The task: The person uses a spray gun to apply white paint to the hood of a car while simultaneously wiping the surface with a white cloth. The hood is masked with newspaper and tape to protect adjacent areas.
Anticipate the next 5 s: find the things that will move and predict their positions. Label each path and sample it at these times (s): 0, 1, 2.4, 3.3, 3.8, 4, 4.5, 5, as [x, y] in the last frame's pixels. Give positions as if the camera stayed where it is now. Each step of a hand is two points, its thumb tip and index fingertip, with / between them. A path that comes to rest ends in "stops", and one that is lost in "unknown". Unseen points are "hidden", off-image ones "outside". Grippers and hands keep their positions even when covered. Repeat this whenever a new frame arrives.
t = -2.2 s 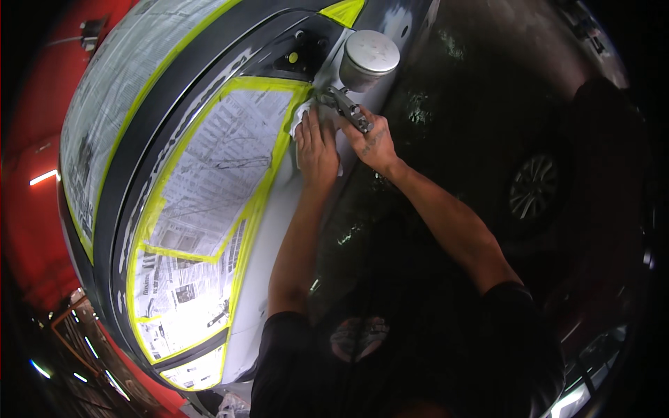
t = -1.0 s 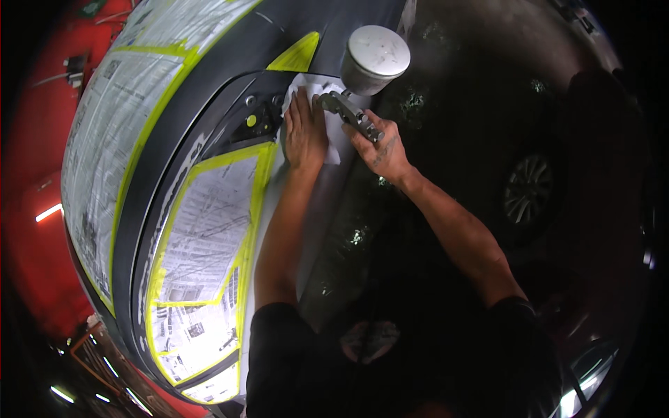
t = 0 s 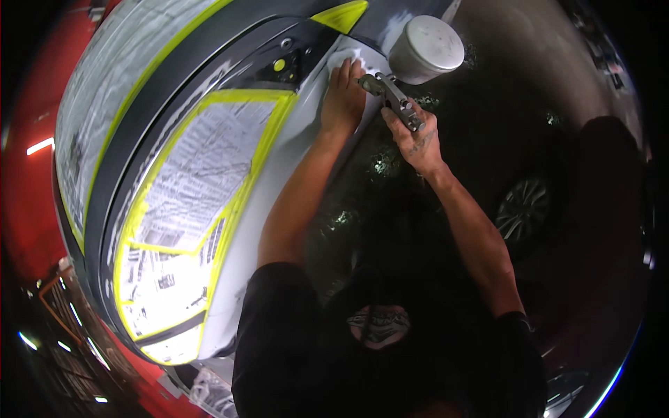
metal spray gun with paint cup: [400, 82] [339, 93] [255, 212] [235, 249] [229, 262] [228, 267] [224, 279] [220, 292]
white cloth: [345, 69] [307, 126] [252, 237] [243, 265] [239, 272] [236, 274] [234, 285] [231, 292]
left hand: [359, 89]/[362, 72] [323, 134]/[316, 110] [263, 241]/[246, 230] [249, 266]/[230, 260] [244, 275]/[226, 270] [241, 278]/[225, 272] [236, 284]/[221, 282] [233, 292]/[219, 290]
right hand: [387, 120]/[392, 109] [341, 133]/[337, 121] [270, 233]/[264, 218] [253, 264]/[246, 253] [247, 277]/[241, 268] [246, 281]/[239, 271] [241, 291]/[235, 282] [236, 300]/[229, 294]

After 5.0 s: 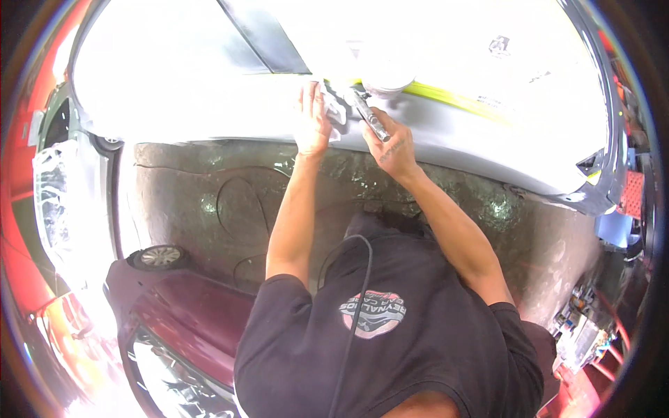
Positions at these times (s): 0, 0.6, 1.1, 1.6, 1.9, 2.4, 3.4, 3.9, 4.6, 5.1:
metal spray gun with paint cup: [369, 95] [341, 88] [349, 93] [392, 100] [417, 113] [477, 140] [541, 184] [556, 190] [568, 197] [575, 202]
white cloth: [322, 104] [305, 98] [307, 95] [339, 108] [345, 107] [411, 118] [501, 140] [525, 152] [547, 160] [558, 165]
left hand: [320, 108]/[318, 85] [300, 104]/[293, 83] [305, 99]/[282, 85] [340, 113]/[332, 90] [347, 113]/[337, 88] [408, 129]/[422, 108] [499, 156]/[516, 150] [522, 167]/[536, 162] [544, 176]/[554, 171] [554, 179]/[564, 175]
right hand: [366, 126]/[369, 110] [340, 119]/[342, 106] [348, 124]/[348, 109] [384, 132]/[386, 117] [408, 141]/[413, 124] [458, 161]/[464, 154] [521, 192]/[528, 187] [542, 196]/[548, 193] [556, 200]/[560, 196] [567, 202]/[566, 200]

